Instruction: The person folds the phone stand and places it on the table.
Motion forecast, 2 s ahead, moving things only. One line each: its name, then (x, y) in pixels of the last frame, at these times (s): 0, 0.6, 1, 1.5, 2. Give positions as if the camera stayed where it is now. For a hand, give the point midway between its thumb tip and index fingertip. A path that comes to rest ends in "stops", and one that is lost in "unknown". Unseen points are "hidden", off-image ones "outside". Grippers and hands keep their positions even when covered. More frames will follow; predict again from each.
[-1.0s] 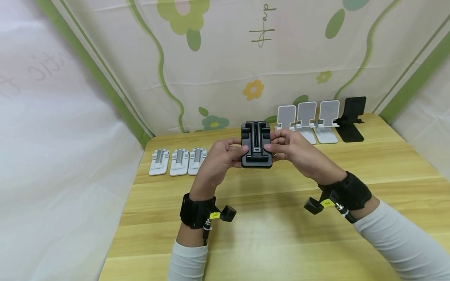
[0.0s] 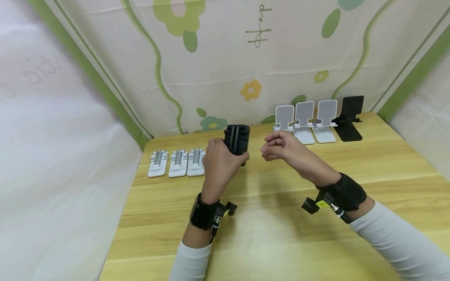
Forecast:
black phone stand: (237, 141) (217, 152) (219, 157) stops
left hand: (236, 151) (220, 162) (221, 166) (222, 168) (219, 158)
right hand: (266, 145) (274, 146) (275, 146) (286, 129) (284, 109)

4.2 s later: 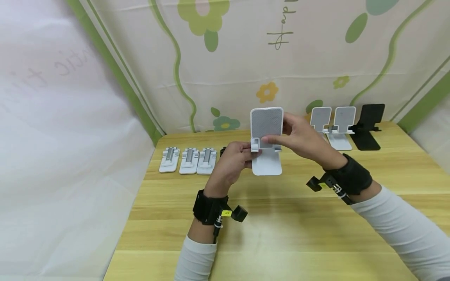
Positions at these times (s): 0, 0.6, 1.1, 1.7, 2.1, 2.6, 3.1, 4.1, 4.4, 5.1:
white phone stand: (266, 142) (269, 147) (262, 150) (253, 147) (254, 147) (256, 148) (260, 149) (258, 148) (210, 148) (166, 181)
left hand: (263, 149) (264, 151) (258, 150) (246, 144) (246, 144) (247, 143) (253, 144) (259, 156) (210, 158) (163, 189)
right hand: (264, 130) (265, 129) (267, 131) (251, 162) (263, 136) (263, 145) (267, 145) (262, 156) (272, 145) (315, 113)

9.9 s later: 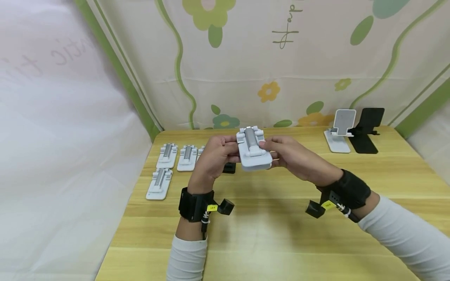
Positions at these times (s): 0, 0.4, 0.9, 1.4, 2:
left hand: (244, 142) (242, 141) (247, 141) (249, 142) (253, 155)
right hand: (259, 145) (260, 146) (262, 146) (265, 154) (257, 157)

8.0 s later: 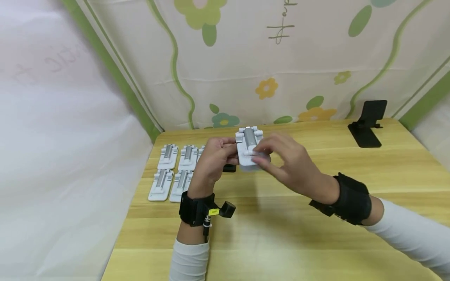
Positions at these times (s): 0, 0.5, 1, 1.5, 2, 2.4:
white phone stand: (251, 148) (257, 150) (257, 150) (259, 153) (256, 152) (252, 155)
left hand: (242, 144) (246, 144) (245, 144) (250, 148) (258, 155) (253, 160)
right hand: (255, 156) (263, 141) (264, 141) (266, 148) (264, 155) (260, 157)

